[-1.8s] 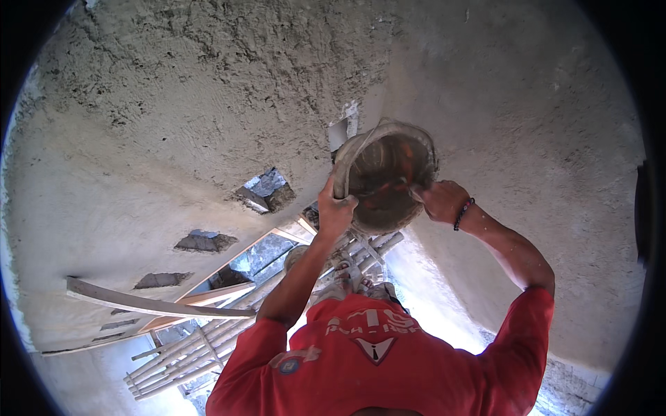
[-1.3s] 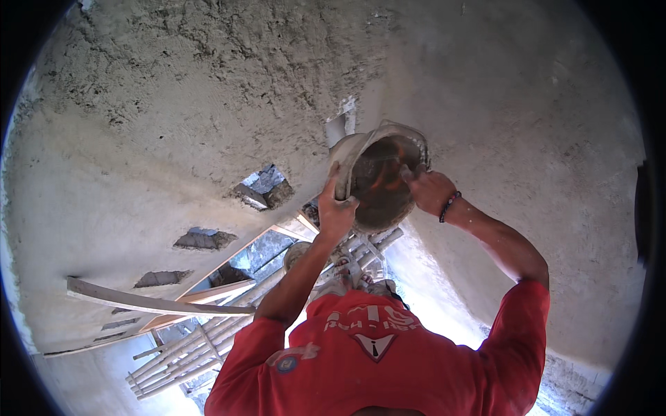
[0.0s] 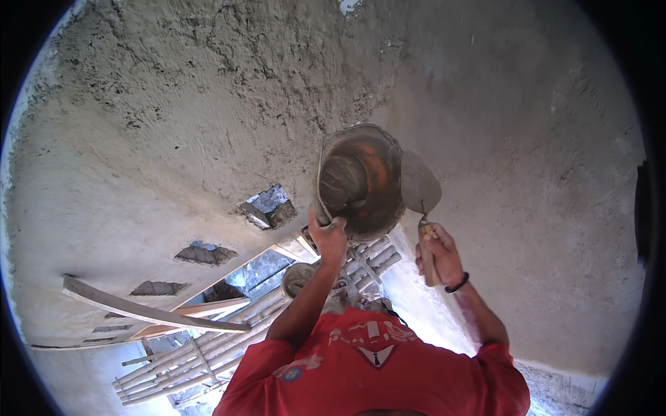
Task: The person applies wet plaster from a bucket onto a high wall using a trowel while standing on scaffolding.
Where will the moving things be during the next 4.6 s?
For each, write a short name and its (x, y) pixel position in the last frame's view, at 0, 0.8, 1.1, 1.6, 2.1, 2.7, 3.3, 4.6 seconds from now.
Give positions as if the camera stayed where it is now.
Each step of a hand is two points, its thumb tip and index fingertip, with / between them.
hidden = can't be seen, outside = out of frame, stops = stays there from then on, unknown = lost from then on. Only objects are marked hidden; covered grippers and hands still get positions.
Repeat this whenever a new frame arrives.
plaster-coated bucket with orange patches: (359, 183) (361, 171) (372, 177) (355, 183) (357, 198) (356, 189) (370, 174) (385, 183)
trowel with wooden handle: (424, 208) (385, 181) (382, 174) (467, 171) (461, 157) (457, 181) (416, 168) (410, 190)
left hand: (340, 220)/(323, 200) (347, 213)/(319, 198) (350, 211)/(328, 192) (314, 204)/(306, 176) (302, 201)/(304, 167) (314, 197)/(313, 168) (351, 191)/(336, 163) (355, 206)/(343, 172)
right hand: (424, 235)/(419, 229) (393, 204)/(381, 196) (394, 201)/(381, 193) (474, 203)/(473, 183) (465, 170)/(464, 170) (456, 193)/(462, 188) (432, 191)/(434, 189) (429, 200)/(424, 192)

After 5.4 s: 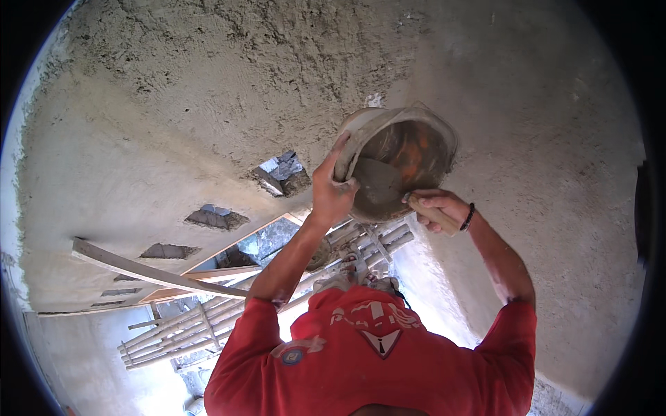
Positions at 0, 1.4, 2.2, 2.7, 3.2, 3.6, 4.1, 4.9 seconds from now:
plaster-coated bucket with orange patches: (395, 163) (323, 198) (290, 231) (277, 299) (302, 294) (293, 323) (277, 373) hidden
trowel with wooden handle: (400, 193) (419, 51) (439, 260) (428, 241) hidden hidden hidden (441, 285)
left hand: (353, 180)/(351, 139) (298, 220)/(288, 202) (288, 260)/(283, 257) (289, 315)/(285, 317) (310, 309)/(313, 311) (310, 331)/(310, 332) (282, 386)/(280, 395) (294, 279)/(288, 275)
right hand: (422, 201)/(406, 200) (420, 78)/(439, 65) (432, 269)/(436, 272) (426, 249)/(429, 252) (430, 235)/(420, 230) (420, 231)/(410, 227) (406, 240)/(409, 239) (434, 296)/(436, 301)

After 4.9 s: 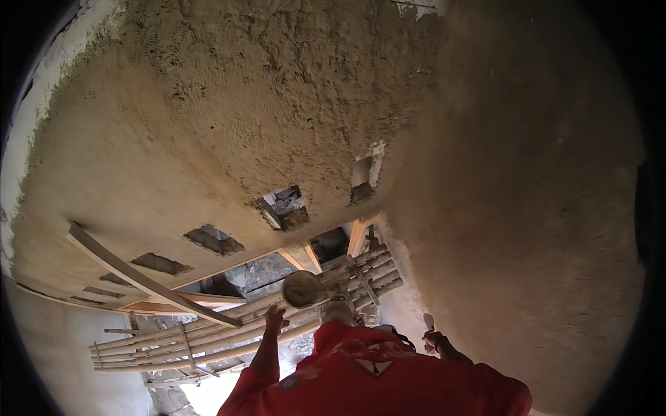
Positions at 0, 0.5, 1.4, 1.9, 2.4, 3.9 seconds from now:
trowel with wooden handle: (430, 328) (419, 310) (415, 321) (411, 325) (423, 316) (401, 366)
left hand: (285, 310)/(279, 306) (287, 306)/(281, 302) (285, 264)/(281, 256) (285, 294)/(279, 291) (288, 302)/(283, 298) (282, 300)/(277, 304)
right hand: (422, 338)/(424, 343) (410, 322)/(413, 324) (406, 330)/(407, 334) (400, 332)/(400, 336) (410, 326)/(411, 330) (401, 376)/(399, 378)

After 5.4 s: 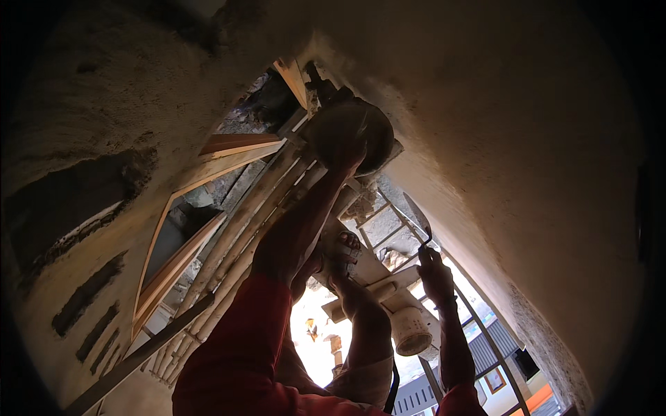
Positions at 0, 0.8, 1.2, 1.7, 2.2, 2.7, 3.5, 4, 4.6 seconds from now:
trowel with wooden handle: (423, 231) (364, 139) (355, 114) (369, 113) (368, 133) (370, 125) (361, 128) (344, 144) (356, 139)
left hand: (359, 136)/(350, 119) (318, 124)/(321, 125) (315, 123)/(313, 122) (302, 128)/(300, 124) (303, 118)/(300, 115) (304, 122)/(303, 117) (306, 126)/(302, 125) (302, 128)/(299, 127) (307, 123)/(305, 121)
right hand: (420, 267)/(422, 252) (368, 156)/(370, 154) (372, 131)/(373, 124) (371, 125)/(371, 121) (372, 117)/(374, 114) (381, 119)/(384, 116) (373, 136)/(374, 131) (359, 152)/(362, 148) (366, 147)/(368, 142)

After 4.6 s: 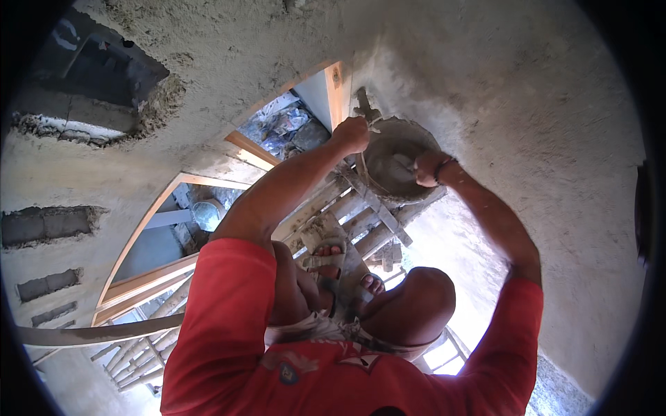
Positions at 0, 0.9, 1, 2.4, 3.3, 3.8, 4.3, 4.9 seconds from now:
trowel with wooden handle: (408, 165) (401, 169) (416, 173) (410, 141) (438, 149) (421, 178) (417, 173) (464, 121)
left hand: (357, 139)/(355, 137) (354, 141)/(350, 138) (359, 141)/(354, 137) (325, 159)/(322, 134) (370, 171)/(361, 164) (373, 173)/(367, 163) (368, 175)/(362, 166) (328, 149)/(322, 138)
right hand: (417, 175)/(419, 172) (419, 178)/(423, 181) (425, 177)/(429, 180) (433, 157)/(434, 153) (451, 160)/(455, 157) (420, 183)/(426, 188) (425, 181)/(424, 187) (460, 145)/(455, 131)

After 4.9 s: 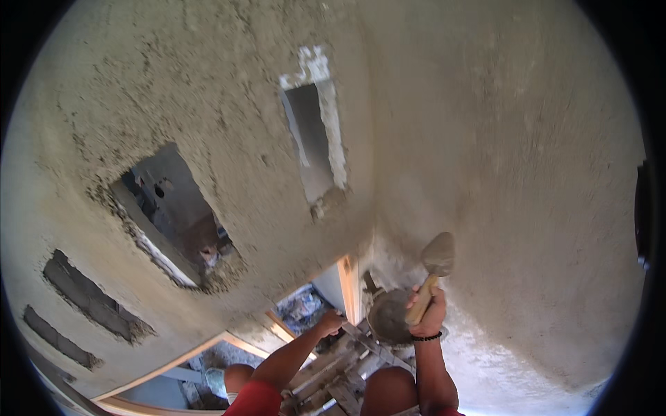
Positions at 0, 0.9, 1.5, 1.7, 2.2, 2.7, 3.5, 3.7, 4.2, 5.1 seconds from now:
trowel with wooden handle: (433, 272) (395, 109) (446, 363) (433, 338) (408, 339) (407, 339) (476, 179) hidden outside (426, 343)
left hand: (348, 319)/(342, 312) (282, 340)/(281, 335) (332, 414)/(329, 409) outside outside outside (271, 368)/(273, 363) (250, 348)/(252, 337) (227, 359)/(232, 343) (217, 405)/(219, 401)
right hand: (433, 288)/(429, 281) (393, 132)/(407, 111) (447, 373)/(442, 382) (432, 354)/(431, 352) (396, 340)/(400, 347) (402, 342)/(403, 346) (463, 195)/(459, 196) (558, 11)/(573, 39) (357, 0)/outside (424, 359)/(428, 359)

